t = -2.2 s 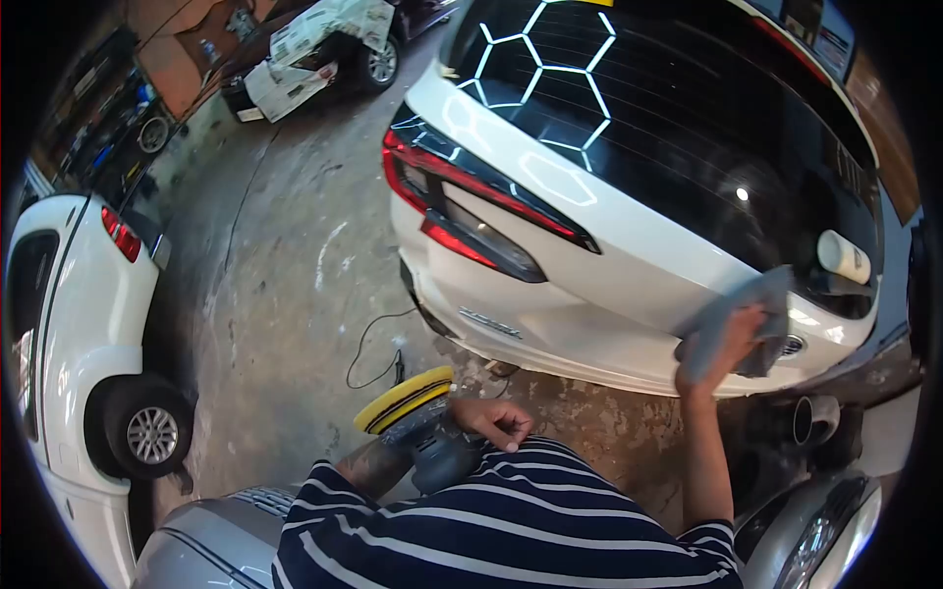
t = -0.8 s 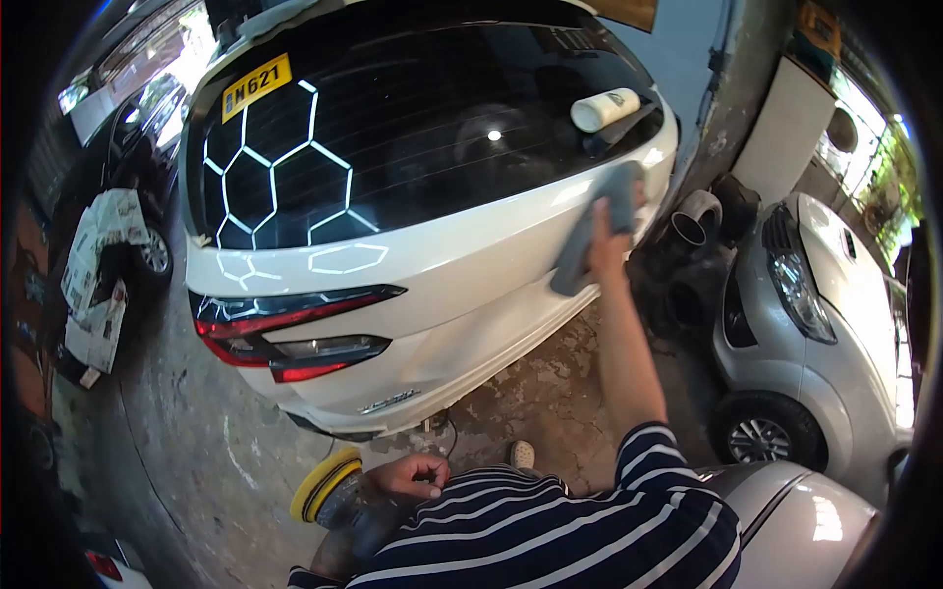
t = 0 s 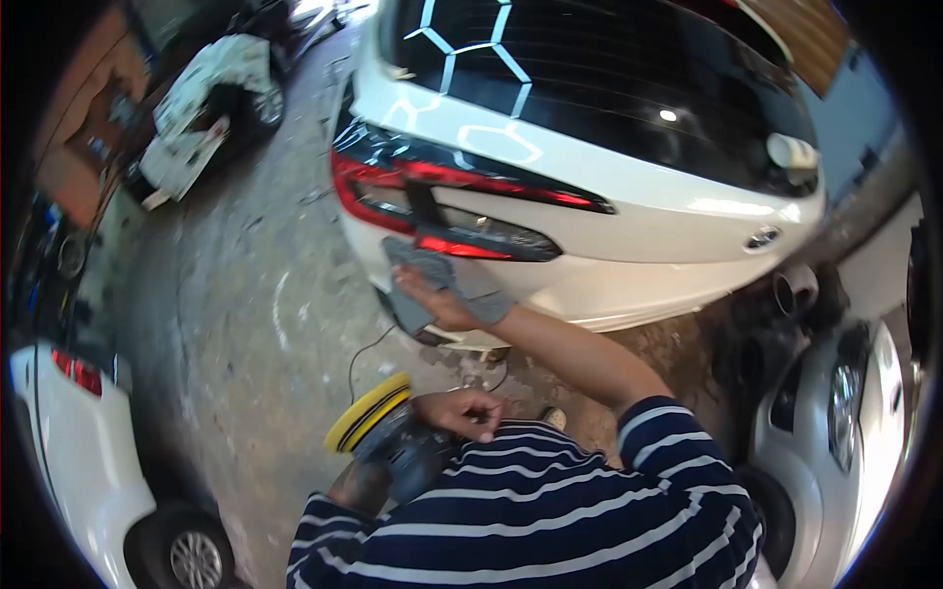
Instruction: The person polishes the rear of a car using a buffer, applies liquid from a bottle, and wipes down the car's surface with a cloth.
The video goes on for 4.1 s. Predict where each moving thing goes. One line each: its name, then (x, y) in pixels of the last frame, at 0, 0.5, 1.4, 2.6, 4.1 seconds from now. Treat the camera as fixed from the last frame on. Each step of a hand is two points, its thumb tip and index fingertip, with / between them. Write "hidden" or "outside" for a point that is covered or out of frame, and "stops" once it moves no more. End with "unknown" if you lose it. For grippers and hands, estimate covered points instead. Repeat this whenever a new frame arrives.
gray microfiber cloth: (439, 287) (606, 295) (628, 297) (522, 321) (680, 300)
buffer with yellow pad: (386, 433) (391, 398) (368, 421) (353, 464) (388, 398)
left hand: (490, 442)/(487, 436) (486, 439)/(481, 432) (469, 443)/(466, 438) (437, 456)/(436, 451) (477, 436)/(473, 429)
right hand: (439, 317)/(408, 277) (587, 290)/(623, 268) (604, 288)/(635, 282) (520, 356)/(481, 324) (683, 277)/(705, 288)

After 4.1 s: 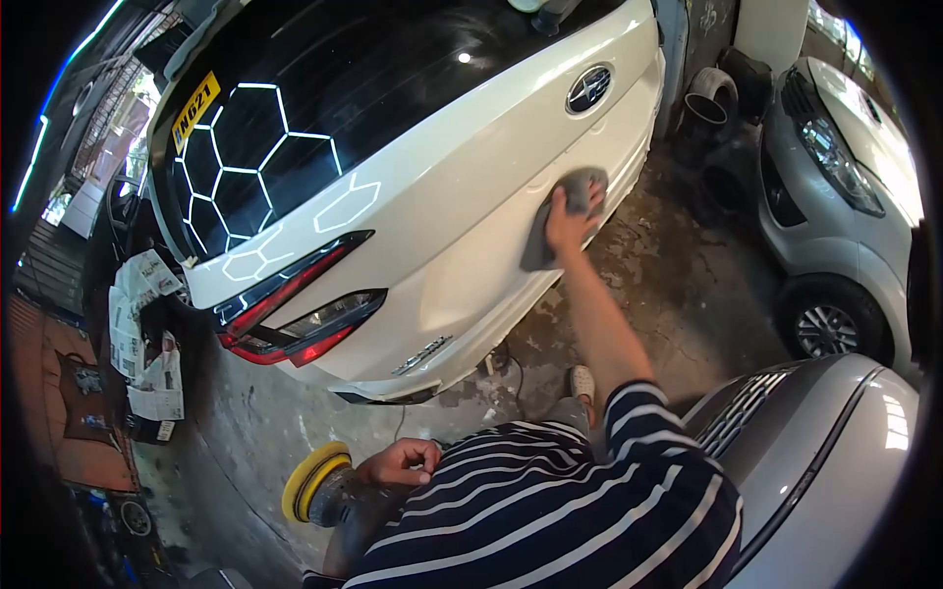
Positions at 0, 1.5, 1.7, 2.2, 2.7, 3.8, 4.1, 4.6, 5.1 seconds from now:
gray microfiber cloth: (566, 215) (571, 220) (539, 217) (586, 176) (609, 153) (637, 110) (647, 108) (640, 110) (623, 129)
buffer with yellow pad: (333, 493) (375, 422) (376, 421) (388, 409) (410, 381) (599, 229) (612, 205) (611, 228) (615, 201)
left hand: (426, 483)/(426, 476) (483, 419)/(478, 414) (481, 418)/(477, 413) (489, 401)/(482, 396) (514, 375)/(507, 373) (651, 229)/(642, 235) (660, 213)/(651, 217) (654, 228)/(644, 231) (659, 215)/(651, 216)
right hand: (548, 194)/(584, 182) (558, 209)/(589, 188) (504, 211)/(542, 175) (580, 152)/(600, 143) (612, 129)/(624, 127) (630, 96)/(630, 98) (639, 110)/(648, 87) (641, 104)/(653, 87) (610, 154)/(605, 111)

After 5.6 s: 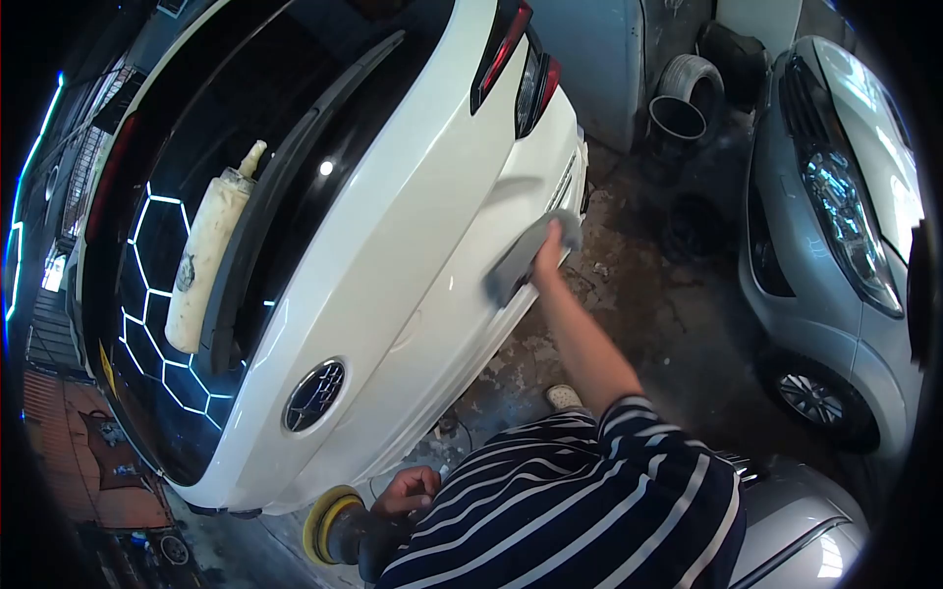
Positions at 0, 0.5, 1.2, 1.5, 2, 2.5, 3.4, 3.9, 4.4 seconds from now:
gray microfiber cloth: (532, 253) (566, 135) (562, 125) (543, 182) (538, 249) (414, 414) (578, 184) (445, 329) (355, 479)
buffer with yellow pad: (349, 532) (356, 515) (360, 519) (361, 512) (355, 539) (337, 588) (347, 550) (365, 563) outside
left hand: (429, 502)/(427, 495) (441, 486)/(441, 480) (448, 487)/(446, 485) (450, 485)/(446, 480) (429, 503)/(425, 500) (395, 560)/(395, 555) (423, 522)/(422, 517) (423, 527)/(422, 524) outside/(400, 586)
right hand: (556, 216)/(549, 212) (556, 97)/(556, 102) (558, 96)/(562, 103) (541, 142)/(548, 130) (542, 225)/(535, 219) (396, 438)/(409, 399) (587, 128)/(571, 134) (419, 344)/(429, 291) (385, 502)/(341, 497)

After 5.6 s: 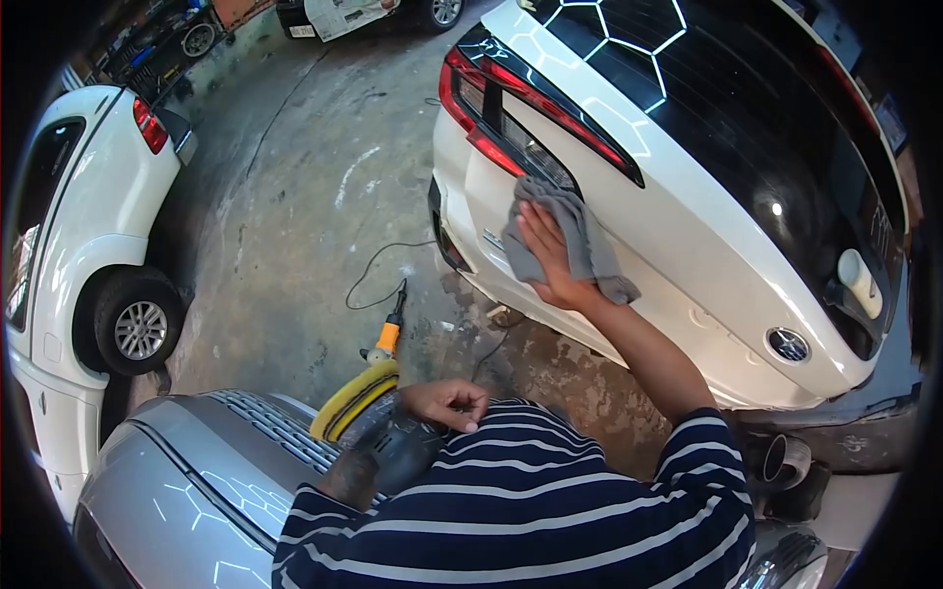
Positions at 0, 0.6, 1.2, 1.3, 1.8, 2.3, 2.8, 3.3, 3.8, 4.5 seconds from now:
gray microfiber cloth: (560, 239) (527, 231) (544, 282) (620, 294) (693, 347) (606, 330) (745, 404) (769, 394) (700, 395) (632, 387)
buffer with yellow pad: (374, 424) (382, 432) (384, 435) (388, 425) (464, 380) (499, 380) (601, 391) (650, 402) (601, 411) (501, 423)
left hand: (476, 432)/(470, 426) (477, 444)/(475, 436) (482, 444)/(479, 438) (486, 438)/(484, 431) (542, 435)/(536, 427) (560, 438)/(556, 428) (636, 437)/(630, 430) (681, 441)/(673, 436) (681, 402)/(671, 394) (611, 396)/(612, 372)
right hand: (518, 276)/(516, 220) (482, 260)/(494, 201) (520, 307)/(518, 268) (587, 327)/(602, 278) (660, 359)/(694, 321) (582, 372)/(596, 321) (773, 405)/(759, 406) (767, 380)/(772, 380) (708, 444)/(693, 391) (884, 433)/(896, 405)

